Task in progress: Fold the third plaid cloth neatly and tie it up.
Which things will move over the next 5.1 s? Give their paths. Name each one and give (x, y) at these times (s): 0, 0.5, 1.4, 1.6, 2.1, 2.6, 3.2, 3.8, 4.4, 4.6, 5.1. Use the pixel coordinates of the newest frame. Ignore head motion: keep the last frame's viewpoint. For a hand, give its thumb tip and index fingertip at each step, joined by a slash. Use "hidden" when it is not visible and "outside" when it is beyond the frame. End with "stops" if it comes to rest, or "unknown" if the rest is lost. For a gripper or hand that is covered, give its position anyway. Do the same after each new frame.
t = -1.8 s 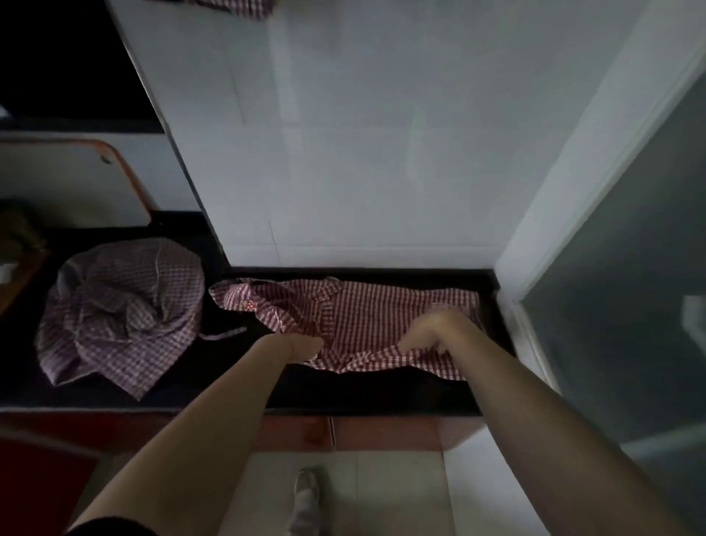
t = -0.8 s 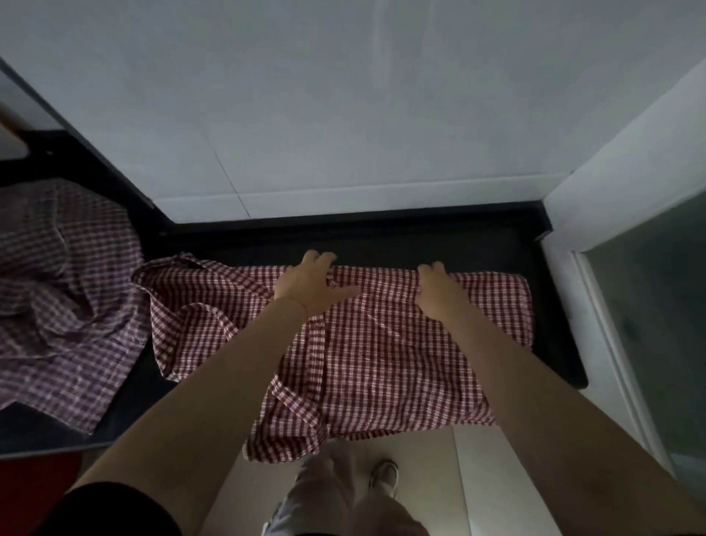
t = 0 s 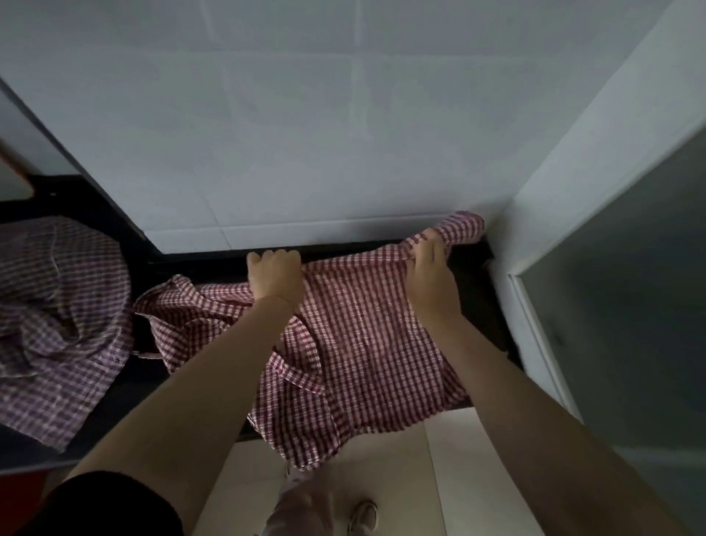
red and white plaid apron: (347, 337) (338, 357) (337, 367) (337, 357) (356, 330) (373, 336) (382, 329) (386, 323) (375, 316) (366, 331) (324, 322)
left hand: (288, 273)/(292, 270) (311, 306)/(307, 301) (332, 284)/(330, 288) (318, 245)/(317, 247) (327, 168)/(324, 171) (314, 165)/(322, 166) (275, 162)/(283, 157) (295, 181)/(298, 176) (351, 205)/(333, 163) (355, 289)/(361, 275) (336, 381)/(293, 336)
right hand: (415, 257)/(420, 249) (406, 301)/(406, 293) (369, 311)/(369, 298) (383, 293)/(392, 299) (380, 189)/(403, 217) (452, 180)/(445, 181) (427, 212)/(457, 199) (506, 146)/(498, 142) (466, 195)/(483, 149) (410, 280)/(410, 268) (369, 386)/(375, 324)

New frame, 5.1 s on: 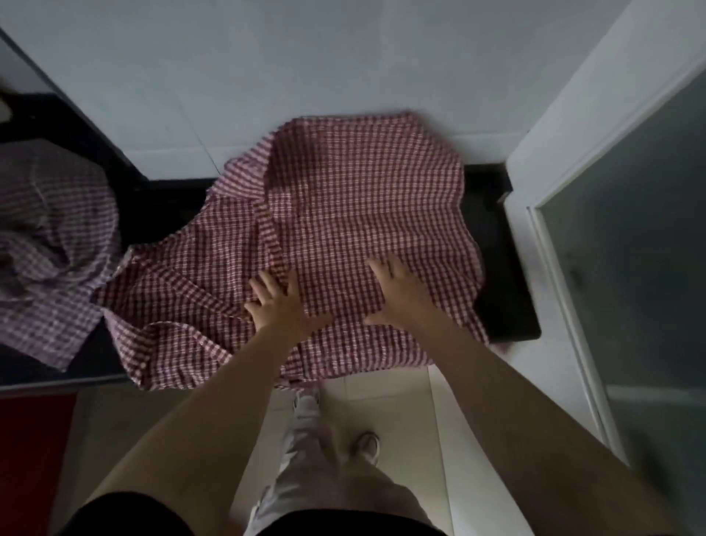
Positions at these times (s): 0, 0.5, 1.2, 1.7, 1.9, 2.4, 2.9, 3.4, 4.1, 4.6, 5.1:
red and white plaid apron: (320, 254) (300, 275) (297, 283) (301, 280) (298, 274) (297, 268) (316, 224) (342, 290) (330, 279) (328, 312) (331, 304)
left hand: (332, 314)/(289, 268) (338, 346)/(310, 325) (341, 362)/(312, 310) (282, 286)/(282, 289) (257, 247)/(268, 257) (254, 212)/(261, 222) (167, 43)/(174, 37) (253, 228)/(257, 230) (334, 307)/(307, 286) (332, 241)/(332, 228) (356, 245)/(351, 240)
right hand: (366, 320)/(375, 258) (370, 316)/(378, 299) (385, 341)/(389, 336) (392, 275)/(392, 272) (386, 237)/(384, 236) (384, 197)/(383, 203) outside (468, 204)/(460, 193) (399, 303)/(407, 291) (444, 265)/(469, 259) (444, 272)/(447, 273)

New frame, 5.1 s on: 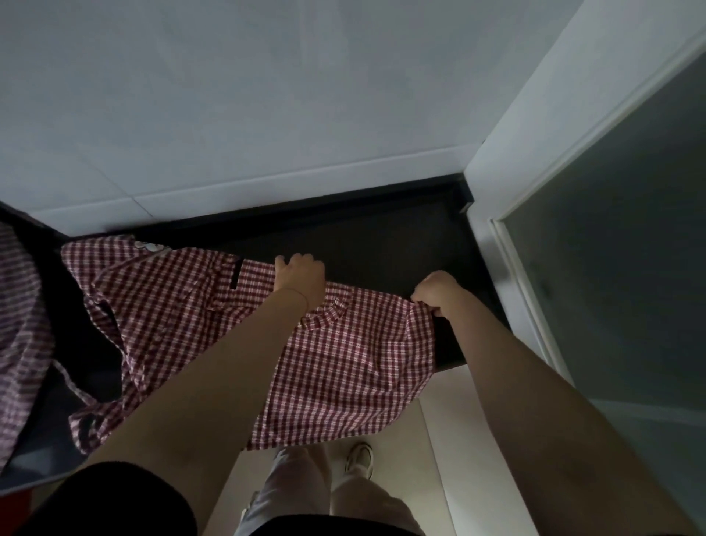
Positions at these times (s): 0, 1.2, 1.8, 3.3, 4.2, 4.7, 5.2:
red and white plaid apron: (303, 348) (302, 307) (298, 317) (303, 343) (326, 315) (325, 304) (304, 318)
left hand: (322, 282)/(317, 275) (292, 336)/(293, 350) (276, 373)/(283, 374) (262, 432)/(275, 438) (351, 384)/(338, 345) (354, 373)/(346, 338) (188, 332)/(201, 346)
right hand: (417, 297)/(419, 298) (414, 319)/(415, 313) (418, 341)/(412, 346) (387, 380)/(375, 377) (468, 330)/(476, 310) (432, 336)/(456, 303) (332, 320)/(342, 303)

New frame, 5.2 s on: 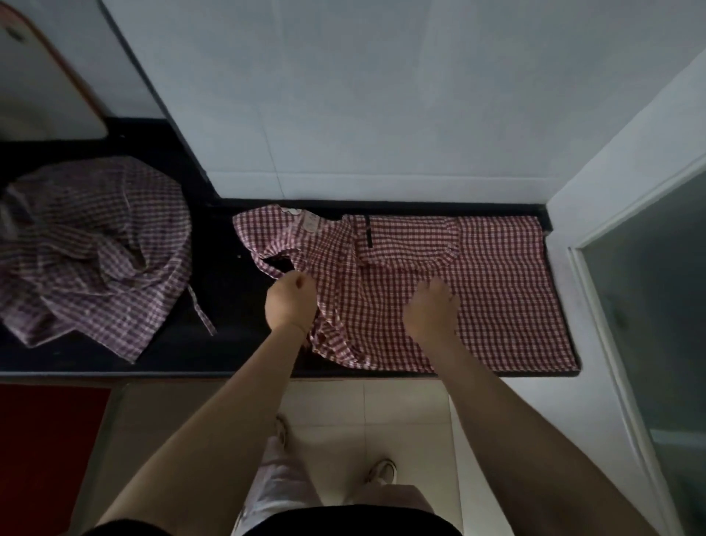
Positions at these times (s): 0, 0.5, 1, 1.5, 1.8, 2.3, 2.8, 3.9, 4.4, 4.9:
red and white plaid apron: (392, 293) (387, 285) (413, 273) (373, 280) (368, 272) (336, 279) (351, 285) (396, 284) (377, 283) (364, 293)
left hand: (303, 279)/(309, 293) (246, 258)/(240, 253) (269, 253)/(275, 247) (279, 247)/(282, 250) (261, 217)/(264, 221) (227, 205)/(234, 206) (216, 236)/(225, 245) (302, 298)/(305, 300) (270, 253)/(277, 272) (230, 316)/(230, 294)
right hand: (412, 302)/(422, 291) (325, 255)/(334, 254) (320, 226)/(315, 202) (361, 187)/(357, 182) (374, 183)/(373, 180) (287, 170)/(302, 174) (224, 242)/(224, 215) (351, 287)/(359, 306) (352, 291)/(350, 301) (312, 305)/(324, 304)

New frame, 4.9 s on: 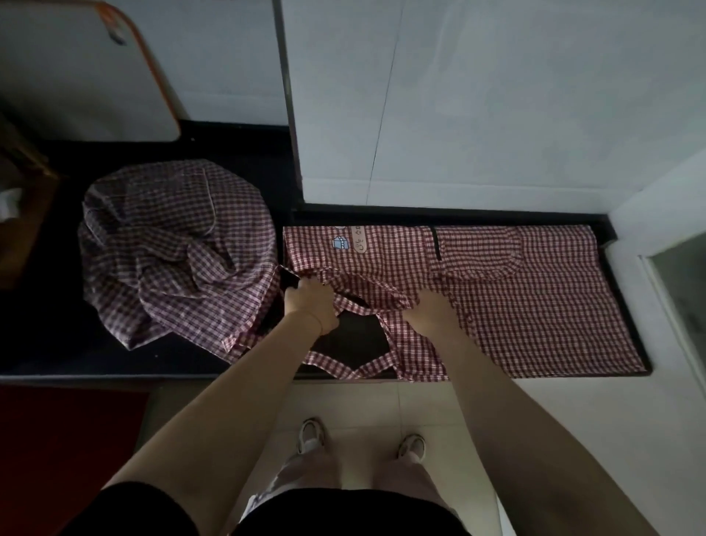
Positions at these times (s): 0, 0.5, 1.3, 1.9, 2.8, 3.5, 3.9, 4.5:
red and white plaid apron: (463, 296) (485, 299) (465, 296) (457, 300) (454, 295) (450, 293) (454, 284) (431, 294)
left hand: (330, 318)/(323, 297) (363, 312)/(370, 311) (363, 357)/(361, 353) (366, 329)/(357, 339) (332, 290)/(323, 290) (322, 269)/(328, 280) (329, 242)/(334, 250) (329, 259)/(326, 268)
right hand: (407, 308)/(415, 306) (429, 291)/(434, 297) (411, 300)/(418, 304) (409, 328)/(406, 306) (389, 317)/(402, 288) (387, 296)/(399, 285) (404, 291)/(409, 287) (372, 332)/(373, 317)

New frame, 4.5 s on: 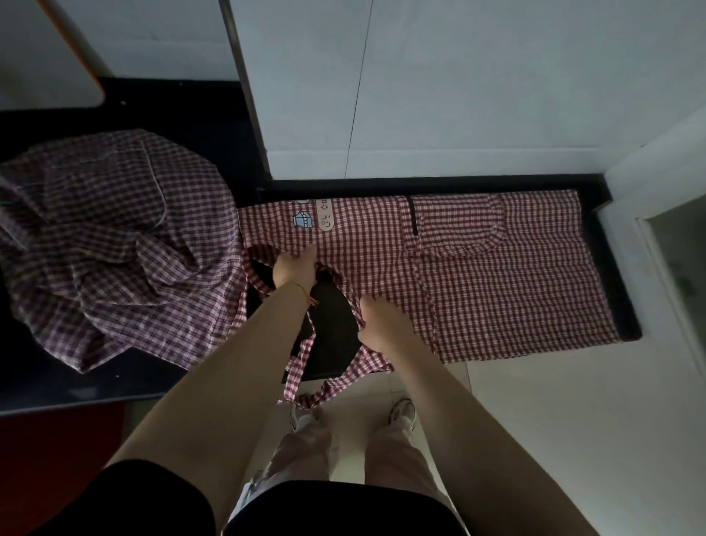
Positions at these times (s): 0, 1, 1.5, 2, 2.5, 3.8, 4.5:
red and white plaid apron: (425, 279) (447, 283) (453, 287) (445, 286) (442, 287) (445, 280) (444, 277)
left hand: (308, 247)/(306, 257) (380, 338)/(378, 351) (377, 356)/(371, 359) (365, 347)/(360, 347) (379, 351)/(366, 347) (389, 316)/(388, 327) (338, 271)/(342, 276)
right hand: (362, 325)/(362, 308) (519, 350)/(517, 351) (524, 354)/(535, 359) (517, 353)/(516, 351) (527, 345)/(531, 352) (452, 322)/(456, 300) (374, 285)/(378, 279)

